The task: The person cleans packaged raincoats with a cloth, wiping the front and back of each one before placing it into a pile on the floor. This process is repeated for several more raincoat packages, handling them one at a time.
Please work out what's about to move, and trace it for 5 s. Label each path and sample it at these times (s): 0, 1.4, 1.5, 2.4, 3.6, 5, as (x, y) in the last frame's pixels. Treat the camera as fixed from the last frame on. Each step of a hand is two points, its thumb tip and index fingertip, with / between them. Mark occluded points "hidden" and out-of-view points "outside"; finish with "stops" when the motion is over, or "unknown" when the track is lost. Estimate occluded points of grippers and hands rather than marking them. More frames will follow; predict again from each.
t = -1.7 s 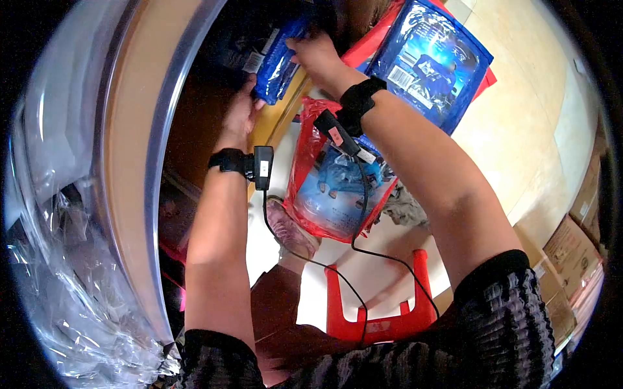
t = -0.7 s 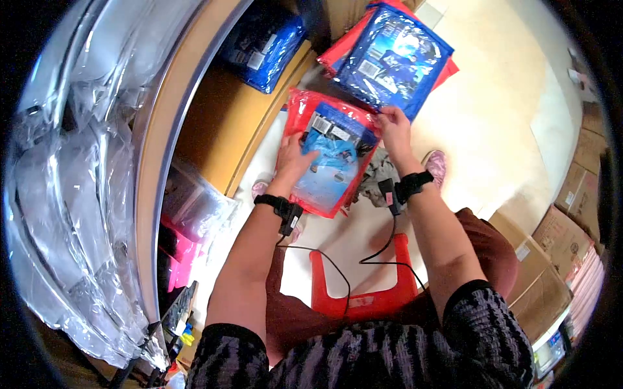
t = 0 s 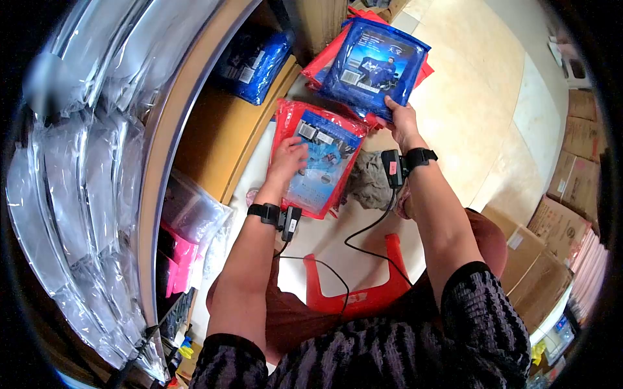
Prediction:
blue packaged raincoat: (374, 69) (252, 79) (245, 72) (253, 65) (248, 70) (248, 70)
red packaged raincoat with light blue picture: (317, 159) (304, 155) (304, 155) (304, 155) (313, 204) (321, 202)
left hand: (306, 145)/(301, 139) (206, 91)/(219, 81) (204, 85)/(219, 76) (234, 67)/(220, 74) (297, 201)/(305, 197) (273, 212)/(273, 205)
right hand: (387, 97)/(385, 97) (265, 70)/(268, 64) (259, 63)/(263, 57) (287, 66)/(288, 51) (358, 182)/(357, 183) (366, 176)/(356, 161)

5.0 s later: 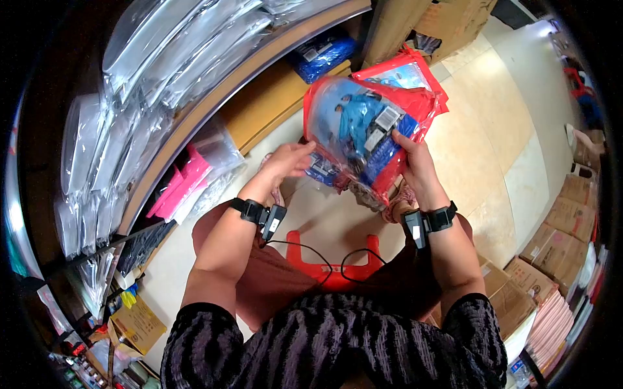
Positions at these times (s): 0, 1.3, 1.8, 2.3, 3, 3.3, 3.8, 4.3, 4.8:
red packaged raincoat with light blue picture: (364, 131) (311, 137) (275, 98) (263, 98) (264, 94) (274, 88) (268, 89) stops
red packaged raincoat with light blue picture: (405, 80) (405, 80) (405, 80) (405, 80) (405, 80) (405, 80) (405, 80) (409, 90) (423, 103)
left hand: (313, 143)/(305, 149) (283, 141)/(288, 137) (252, 100)/(257, 98) (242, 119)/(240, 111) (243, 110)/(235, 106) (280, 99)/(261, 87) (342, 102)/(336, 95) (389, 102)/(383, 105) (406, 113)/(406, 106)
right hand: (394, 131)/(388, 124) (364, 131)/(374, 111) (378, 151)/(377, 140) (383, 155)/(381, 141) (380, 157)/(379, 142) (383, 159)/(382, 144) (396, 156)/(395, 148) (417, 155)/(414, 147) (456, 131)/(441, 134)

